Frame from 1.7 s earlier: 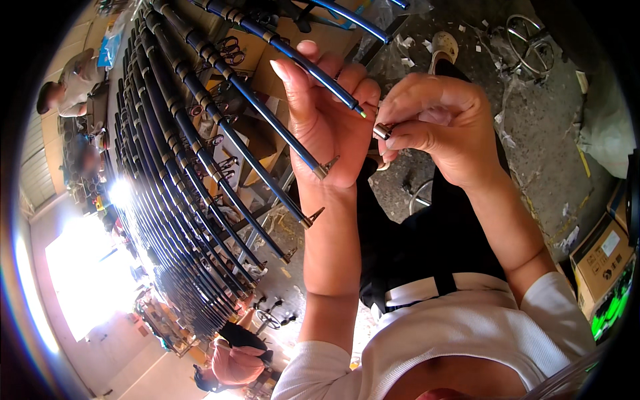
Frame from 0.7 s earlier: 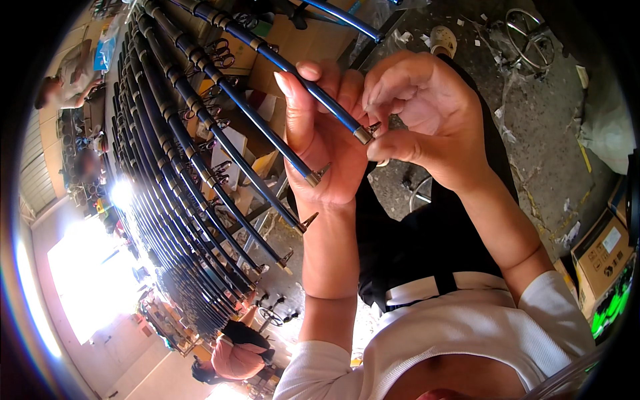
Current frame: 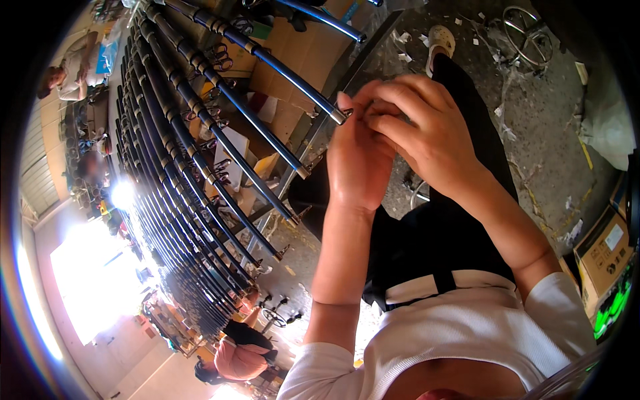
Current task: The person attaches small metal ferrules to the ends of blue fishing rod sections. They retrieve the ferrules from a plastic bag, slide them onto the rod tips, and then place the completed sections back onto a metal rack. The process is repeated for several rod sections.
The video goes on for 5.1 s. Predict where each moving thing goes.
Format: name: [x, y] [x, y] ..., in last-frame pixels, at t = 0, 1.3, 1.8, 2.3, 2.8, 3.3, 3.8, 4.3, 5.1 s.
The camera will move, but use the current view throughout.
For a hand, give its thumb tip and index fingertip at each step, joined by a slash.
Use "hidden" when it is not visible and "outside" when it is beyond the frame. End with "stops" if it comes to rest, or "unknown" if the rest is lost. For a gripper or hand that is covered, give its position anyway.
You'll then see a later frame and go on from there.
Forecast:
blue telescopic fishing rod 2: [300, 7] outside outside outside outside stops
small metal ferrule 2: hidden [378, 62] [377, 66] [366, 64] [363, 80] stops
small metal ferrule 3: hidden hidden hidden hidden hidden hidden [399, 50] [387, 42] [377, 32]
left hand: [336, 97]/[379, 83] [271, 21]/[318, 3] [281, 30]/[325, 25] [287, 39]/[323, 23] [353, 77]/[387, 69] [382, 65]/[413, 63] [284, 10]/outside outside outside
right hand: [392, 132]/[387, 121] [386, 76]/[389, 53] [385, 79]/[385, 56] [372, 82]/[382, 33] [410, 109]/[406, 98] [424, 104]/[427, 92] [413, 57]/[416, 49] [400, 47]/[404, 31] [386, 42]/[390, 13]

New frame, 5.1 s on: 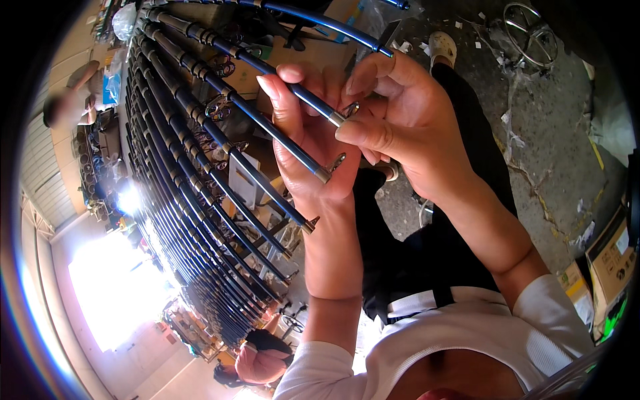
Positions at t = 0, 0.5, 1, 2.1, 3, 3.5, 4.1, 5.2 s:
blue telescopic fishing rod 3: [220, 43] [206, 36] [206, 36] [206, 36] [206, 36] [206, 36] hidden hidden
blue telescopic fishing rod 4: [255, 3] [255, 3] [255, 3] outside outside outside hidden hidden
small metal ferrule 3: [338, 119] [332, 133] [332, 133] [332, 133] [332, 133] [332, 133] hidden hidden
small metal ferrule 4: hidden hidden [398, 113] [389, 99] [359, 80] [359, 80] hidden hidden
left hand: [253, 93]/[288, 69] [341, 100]/[373, 82] [349, 75]/[381, 65] [271, 43]/[311, 17] [273, 59]/[318, 27] [364, 165]/[373, 160] [348, 241]/[354, 234] [190, 329]/[189, 322]
right hand: [343, 138]/[352, 89] [398, 135]/[389, 124] [412, 123]/[418, 112] [399, 98]/[404, 76] [422, 97]/[418, 91] outside/[409, 399] unknown

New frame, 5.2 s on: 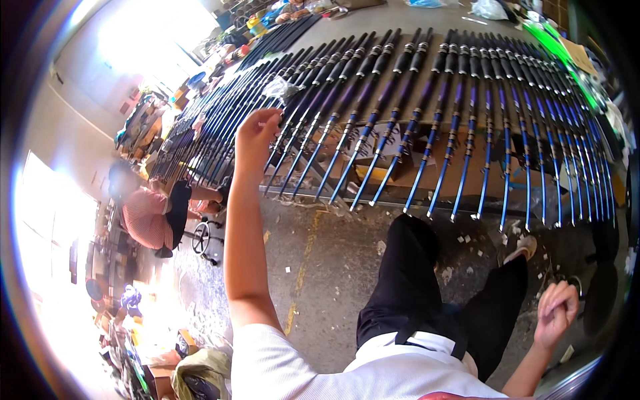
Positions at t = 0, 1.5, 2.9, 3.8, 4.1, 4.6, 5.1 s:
small clear plastic bag of ferrules: [280, 90] [281, 42] [474, 300] [475, 284] [477, 285] [487, 289] [486, 292]
left hand: [280, 116]/[282, 113] [275, 18]/[270, 16] [448, 254]/[483, 255] [452, 256]/[476, 260] [442, 254]/[467, 254] [435, 255]/[457, 250] [488, 291]/[491, 269]
right hand: [556, 296]/[556, 306] [539, 268]/[543, 250] [481, 311]/[493, 295] [500, 287]/[498, 275] [493, 291]/[497, 276] [471, 301]/[476, 281] [468, 308]/[483, 276]

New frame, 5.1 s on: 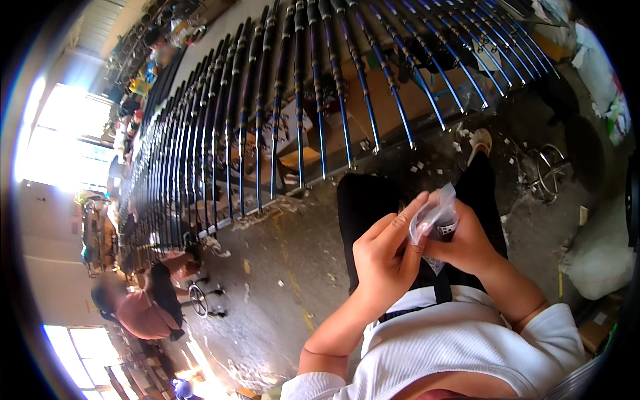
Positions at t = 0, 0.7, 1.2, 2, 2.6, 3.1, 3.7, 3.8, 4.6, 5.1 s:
small clear plastic bag of ferrules: [435, 222] [260, 28] [276, 30] [276, 30] [276, 30] hidden hidden hidden hidden hidden
blue telescopic fishing rod 5: hidden hidden hidden hidden hidden [472, 20] [483, 34] [484, 34] [484, 22] [484, 22]
small metal ferrule 5: hidden hidden hidden hidden hidden [541, 135] [530, 99] [529, 99] [516, 102] [516, 102]
left hand: [428, 225]/[418, 200] [252, 16]/[254, 22] [254, 64]/[281, 65] [428, 198]/[447, 195] [492, 189]/[510, 187] [498, 115]/[507, 122] [501, 54]/[517, 63] [502, 55]/[518, 65] [494, 88]/[512, 97] [505, 102]/[523, 110]
right hand: [417, 251]/[419, 209] [483, 219]/[482, 212] [455, 225]/[452, 207] [452, 221]/[452, 217] [515, 222]/[519, 216] [540, 142]/[541, 136] [528, 103]/[533, 100] [528, 102]/[531, 99] [520, 119]/[523, 107] [526, 128]/[528, 121]

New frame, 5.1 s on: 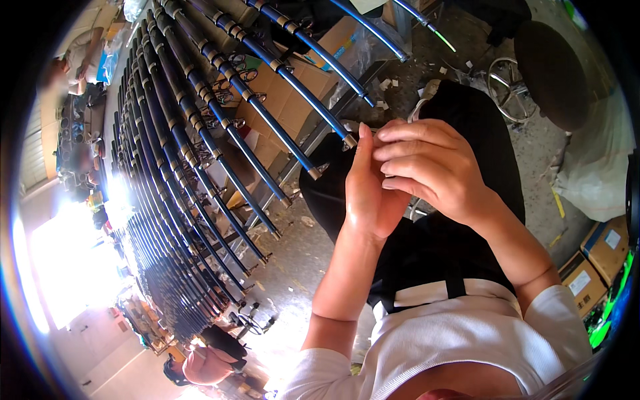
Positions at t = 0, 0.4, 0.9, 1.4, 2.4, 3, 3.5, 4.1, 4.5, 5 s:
blue telescopic fishing rod 6: [275, 15] [272, 18] [269, 19] [275, 19] [260, 5] stops
blue telescopic fishing rod 7: [350, 11] [350, 11] [350, 11] [350, 11] [350, 11] outside outside outside outside outside
small metal ferrule 6: hidden [399, 147] [381, 139] [370, 127] [348, 121] stops
small metal ferrule 7: hidden hidden hidden hidden hidden [421, 98] [401, 102] [402, 113] [385, 96] [369, 95]
left hand: [356, 128]/[397, 121] [289, 74]/[334, 62] [288, 66]/[324, 59] [304, 70]/[344, 67] [364, 108]/[406, 106] [314, 32]/[357, 23] [326, 32]/[365, 30] [335, 41]/[370, 47] [324, 42]/[367, 38] [375, 99]/[407, 95]
right hand: [394, 177]/[396, 166] [403, 157]/[406, 138] [383, 146]/[393, 125] [376, 129]/[383, 109] [410, 143]/[414, 134] [423, 105]/[421, 93] [408, 108]/[416, 97] [403, 109]/[409, 98] [399, 95]/[403, 87] [413, 135]/[412, 123]

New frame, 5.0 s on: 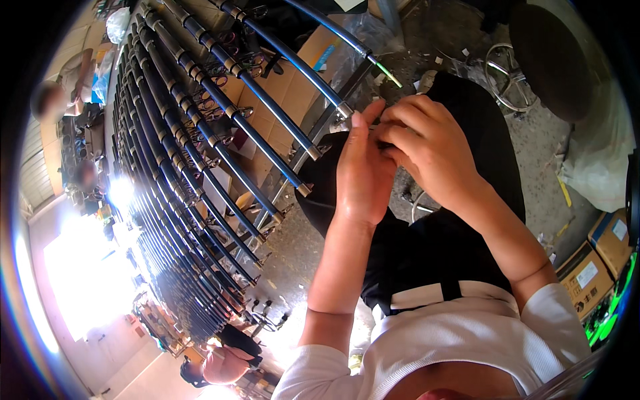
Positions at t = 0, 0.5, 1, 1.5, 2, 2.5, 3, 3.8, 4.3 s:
small clear plastic bag of ferrules: hidden hidden hidden hidden hidden hidden hidden [137, 352] [125, 274]
blue telescopic fishing rod 8: [308, 11] [308, 11] outside outside outside outside hidden hidden hidden
small metal ferrule 8: hidden hidden [428, 141] [398, 98] [375, 94] [360, 74] [360, 74] hidden hidden
left hand: [350, 116]/[387, 104] [360, 106]/[400, 98] [314, 60]/[358, 52] [281, 33]/[324, 21] [294, 35]/[338, 31] [324, 54]/[352, 32] [384, 214]/[378, 172] [326, 355]/[316, 346] [317, 356]/[312, 352]
right hand: [394, 148]/[391, 136] [399, 152]/[395, 134] [429, 149]/[428, 121] [405, 104]/[407, 74] [376, 96]/[389, 77] [396, 99]/[406, 83] [391, 220]/[383, 204] [287, 353]/[279, 360] [128, 240]/[124, 241]

